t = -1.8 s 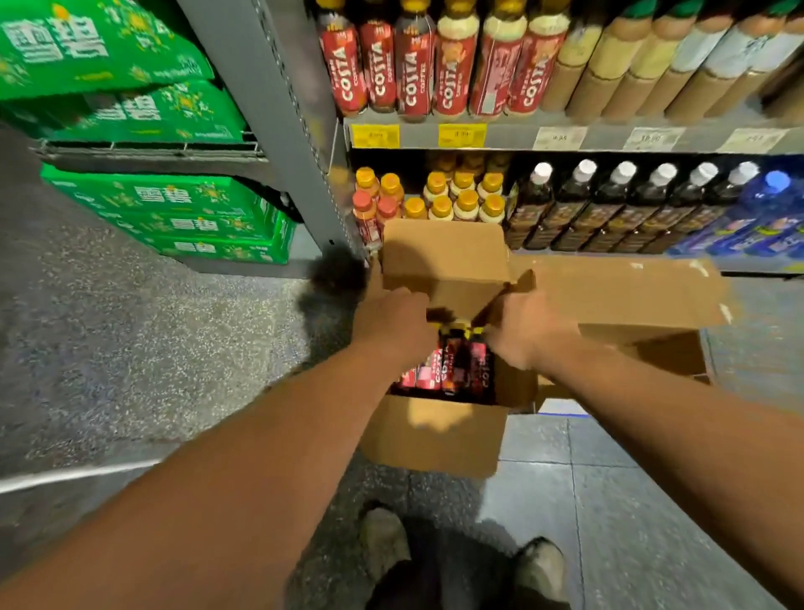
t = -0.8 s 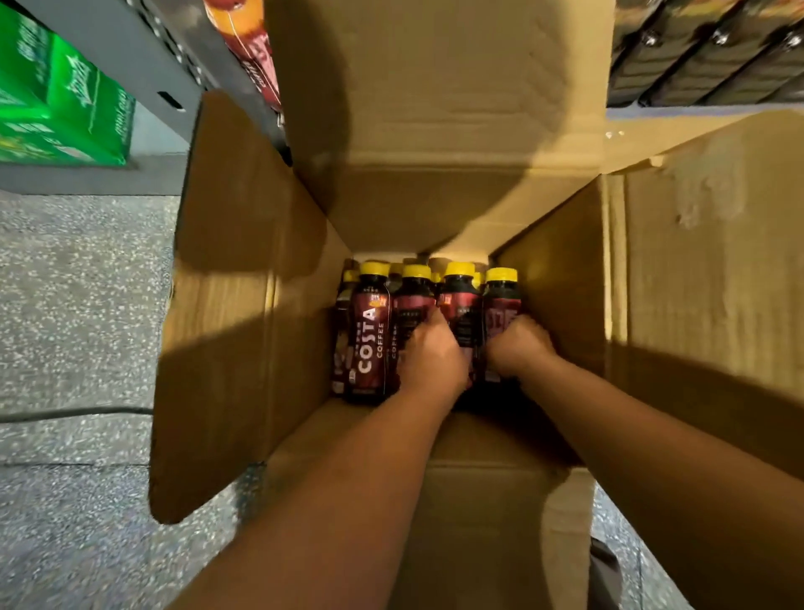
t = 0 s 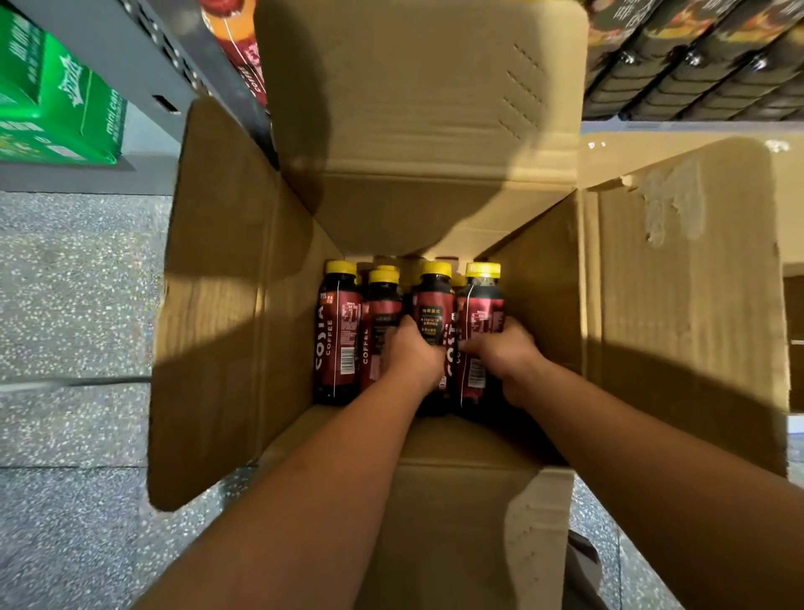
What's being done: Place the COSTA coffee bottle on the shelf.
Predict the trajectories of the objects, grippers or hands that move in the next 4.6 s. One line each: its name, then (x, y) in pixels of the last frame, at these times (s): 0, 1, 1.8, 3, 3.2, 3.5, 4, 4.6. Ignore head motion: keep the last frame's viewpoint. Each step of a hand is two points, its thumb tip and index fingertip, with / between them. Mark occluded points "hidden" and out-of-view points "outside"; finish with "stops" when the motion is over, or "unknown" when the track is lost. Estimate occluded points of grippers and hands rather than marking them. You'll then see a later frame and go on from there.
dark COSTA coffee bottle with red label: (433, 330) outside hidden hidden hidden hidden hidden hidden
dark COSTA coffee bottle with red label: (479, 335) (695, 8) hidden hidden hidden hidden hidden hidden
left hand: (445, 344)/(429, 324) (420, 134)/outside unknown
right hand: (460, 343)/(471, 324) (635, 75)/outside unknown

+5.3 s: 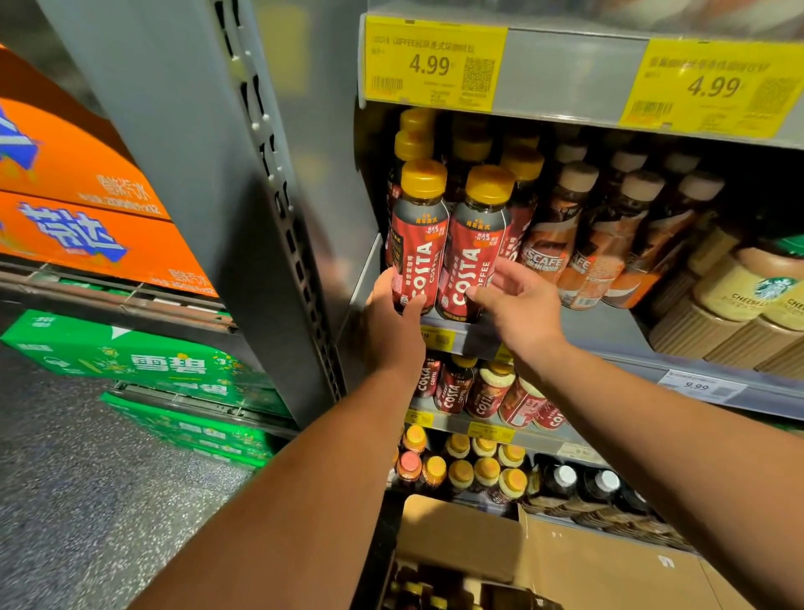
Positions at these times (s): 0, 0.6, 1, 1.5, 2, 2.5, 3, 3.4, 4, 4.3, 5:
dark COSTA coffee bottle with red label: (475, 244) (468, 240) (466, 239) (467, 240) (459, 240) stops
left hand: (417, 292)/(397, 267) (417, 288)/(392, 270) (421, 287)/(394, 275) (429, 297)/(400, 280) (442, 394)/(433, 370) (494, 565)/(479, 524) outside outside outside outside outside/(466, 606)
right hand: (468, 290)/(485, 258) (458, 285)/(482, 262) (451, 283)/(478, 265) (460, 288)/(471, 266) (516, 374)/(525, 353) (549, 575)/(551, 550) outside outside outside outside outside

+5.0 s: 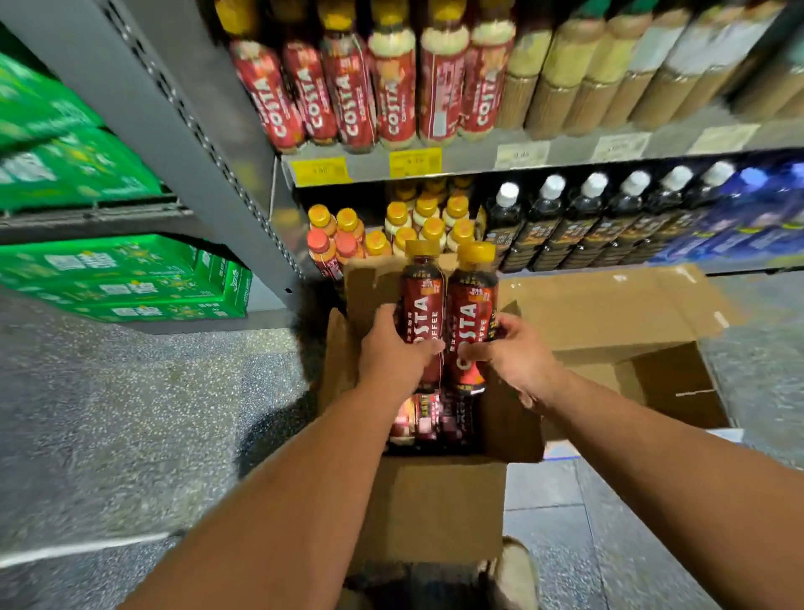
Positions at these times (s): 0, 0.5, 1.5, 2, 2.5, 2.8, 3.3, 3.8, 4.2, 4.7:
dark COSTA coffee bottle with red label: (422, 314) (458, 17) outside outside outside outside outside outside outside outside
dark COSTA coffee bottle with red label: (472, 318) outside outside outside outside outside outside outside outside outside
left hand: (444, 339)/(411, 309) (500, 112)/(441, 44) outside outside outside outside outside outside outside outside
right hand: (453, 355)/(461, 333) (539, 86)/(547, 44) outside outside outside outside outside outside outside outside

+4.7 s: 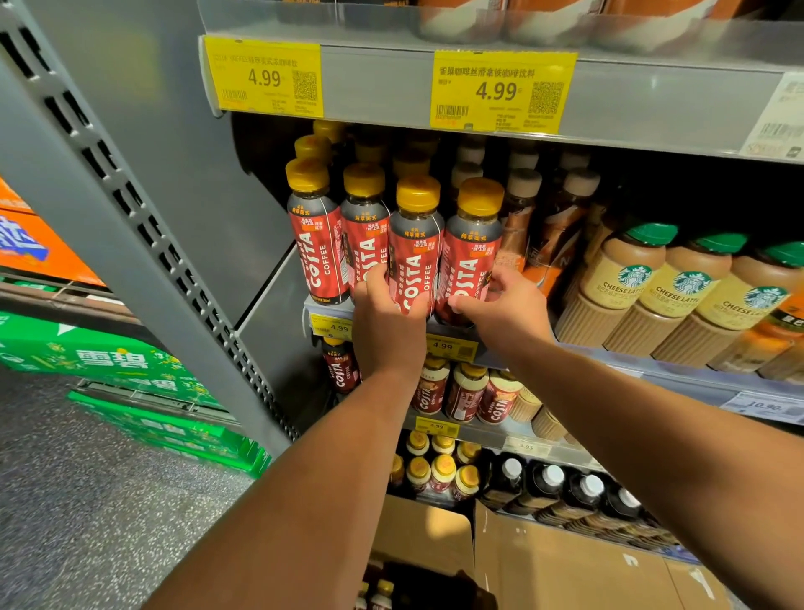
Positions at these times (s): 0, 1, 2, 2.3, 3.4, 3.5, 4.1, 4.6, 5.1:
left hand: (420, 286)/(386, 260) (398, 467)/(384, 442) outside outside outside outside outside outside outside/(397, 587)
right hand: (449, 296)/(466, 271) (466, 483)/(493, 470) outside outside outside outside outside outside outside

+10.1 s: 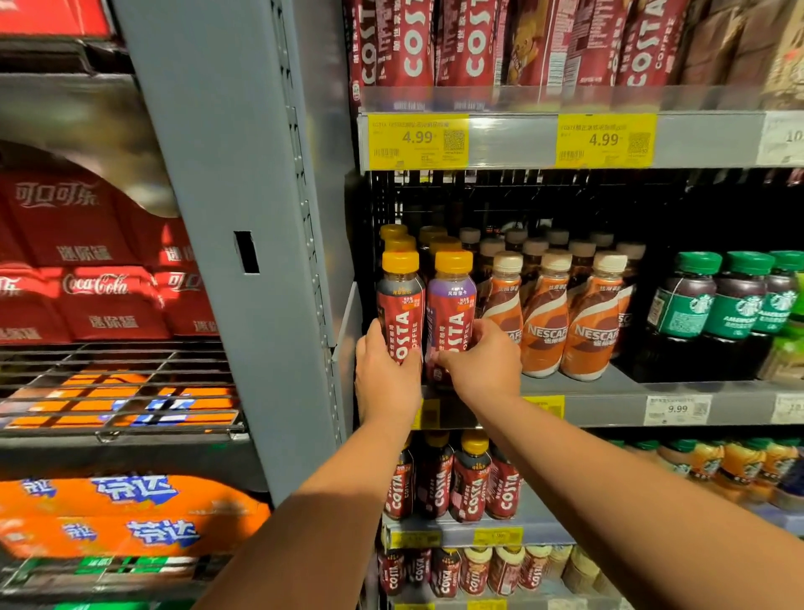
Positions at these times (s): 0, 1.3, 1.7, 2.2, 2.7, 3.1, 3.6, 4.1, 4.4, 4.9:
dark COSTA coffee bottle with red label: (401, 319) (433, 371) hidden hidden hidden hidden hidden hidden hidden hidden
purple and red COSTA bottle: (450, 318) (479, 365) hidden hidden hidden hidden hidden hidden hidden hidden
left hand: (414, 340)/(389, 317) outside outside outside outside outside outside outside outside outside
right hand: (430, 349)/(458, 329) outside outside outside outside outside outside outside outside outside

